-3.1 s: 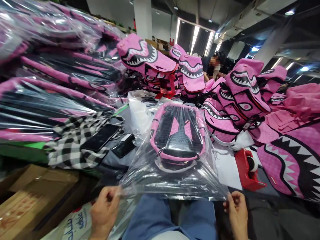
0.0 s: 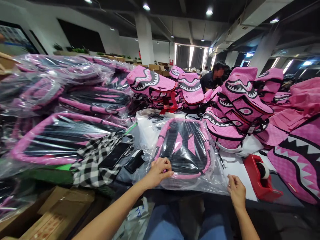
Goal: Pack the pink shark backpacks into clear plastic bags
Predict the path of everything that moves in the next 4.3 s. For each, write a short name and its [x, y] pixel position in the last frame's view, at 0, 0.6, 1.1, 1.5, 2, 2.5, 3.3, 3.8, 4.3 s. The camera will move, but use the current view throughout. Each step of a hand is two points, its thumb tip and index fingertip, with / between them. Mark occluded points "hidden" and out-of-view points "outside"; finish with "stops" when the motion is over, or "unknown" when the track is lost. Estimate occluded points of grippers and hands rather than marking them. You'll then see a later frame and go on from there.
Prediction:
clear plastic bag: [186, 157] [181, 153] [180, 152] [180, 154] [183, 152] [183, 152] [186, 154] stops
left hand: [174, 172]/[170, 175] [172, 170]/[168, 175] [172, 169]/[168, 175] [174, 170]/[167, 175] [174, 170]/[170, 174] [173, 176]/[170, 174] [163, 166]/[161, 167] stops
right hand: [230, 174]/[228, 178] [282, 187]/[279, 192] [279, 187]/[282, 195] [255, 191]/[260, 205] [191, 171]/[195, 169] [190, 180]/[196, 172] unknown

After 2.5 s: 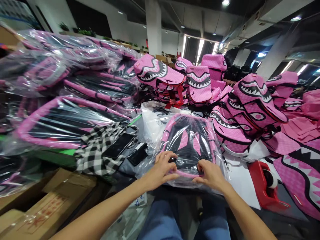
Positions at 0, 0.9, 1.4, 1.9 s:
left hand: [177, 174]/[174, 172] [167, 163]/[165, 164] stops

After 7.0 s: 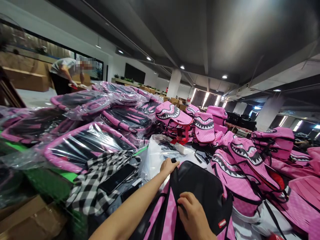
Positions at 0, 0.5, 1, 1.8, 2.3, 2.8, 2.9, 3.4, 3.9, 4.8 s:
pink shark backpack: [193, 203] [195, 196] [190, 195] [191, 209] [187, 205] [188, 204] [191, 204] [193, 216] [186, 208] [184, 235]
right hand: [186, 204]/[179, 201] [164, 169]/[164, 174] [168, 168]/[164, 161] [206, 235]/[203, 233] [220, 187]/[224, 190] [232, 202]/[238, 208] [235, 193]/[237, 199] [226, 168]/[228, 169] [203, 178]/[206, 171] [205, 201]/[202, 194]

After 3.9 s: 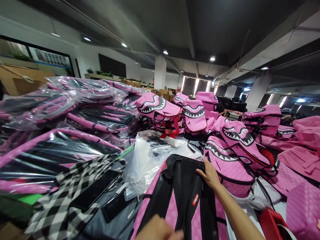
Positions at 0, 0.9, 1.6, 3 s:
pink shark backpack: [181, 201] [181, 232] [184, 214] [182, 224]
left hand: [179, 212]/[176, 223] [177, 185]/[179, 182] [195, 192]/[186, 173] [187, 235]/[190, 222]
right hand: [196, 169]/[199, 160] [201, 190]/[197, 184] [200, 171]/[196, 166] [187, 200]/[185, 189]

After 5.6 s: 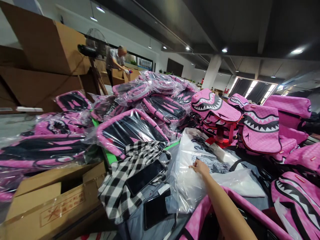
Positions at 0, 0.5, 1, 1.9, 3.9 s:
clear plastic bag: [200, 177] [208, 164] [218, 189] outside [300, 210]
right hand: [190, 167]/[194, 167] [253, 134]/[243, 140] [236, 174]/[239, 185] outside outside

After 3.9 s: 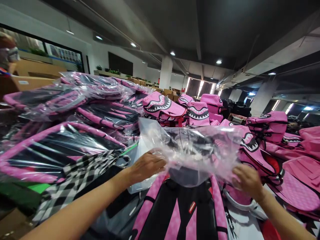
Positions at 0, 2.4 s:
clear plastic bag: [193, 150] [186, 198]
left hand: [156, 153]/[154, 157] [152, 233]/[151, 223]

